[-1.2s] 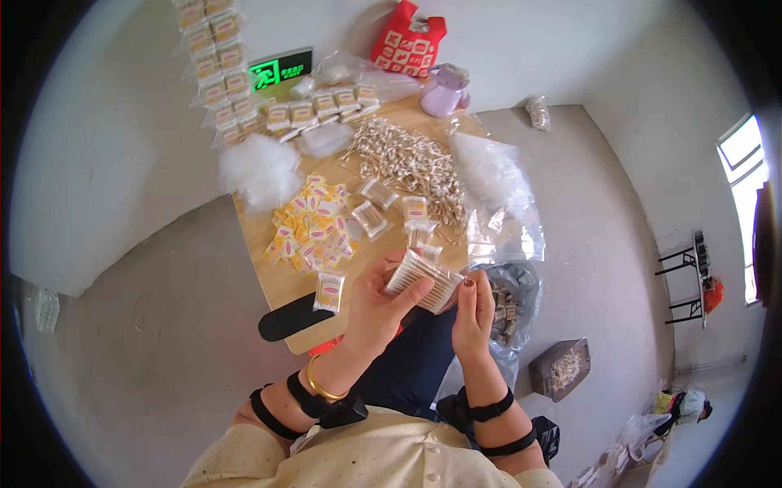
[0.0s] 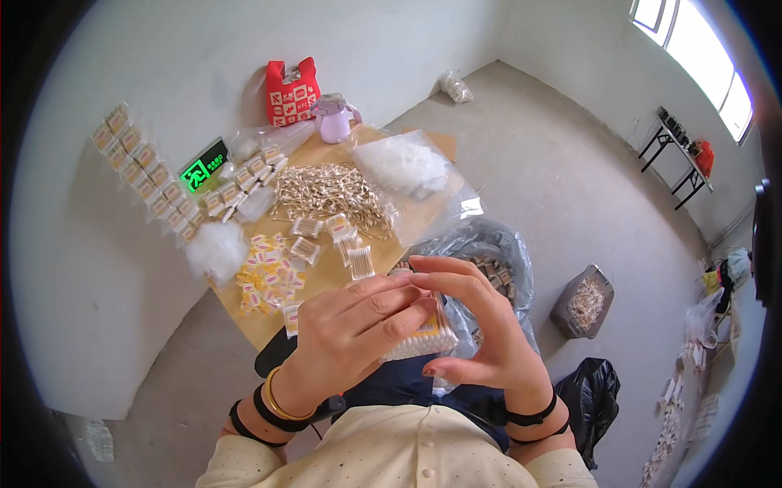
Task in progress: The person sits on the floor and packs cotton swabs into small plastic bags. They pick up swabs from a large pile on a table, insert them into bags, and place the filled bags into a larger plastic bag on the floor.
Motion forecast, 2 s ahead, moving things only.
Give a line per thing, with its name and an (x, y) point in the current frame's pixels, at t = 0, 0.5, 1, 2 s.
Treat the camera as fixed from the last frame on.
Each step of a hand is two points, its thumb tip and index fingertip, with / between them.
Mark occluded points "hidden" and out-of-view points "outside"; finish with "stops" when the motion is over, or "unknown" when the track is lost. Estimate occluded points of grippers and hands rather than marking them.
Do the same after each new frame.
clear packet of cotton swabs: (418, 327) (421, 341) (424, 342) (393, 328)
left hand: (412, 328)/(427, 304) (417, 339)/(436, 317) (414, 340)/(436, 318) (405, 328)/(421, 303)
right hand: (421, 369)/(421, 280) (431, 372)/(430, 288) (422, 379)/(424, 276) (418, 345)/(413, 276)

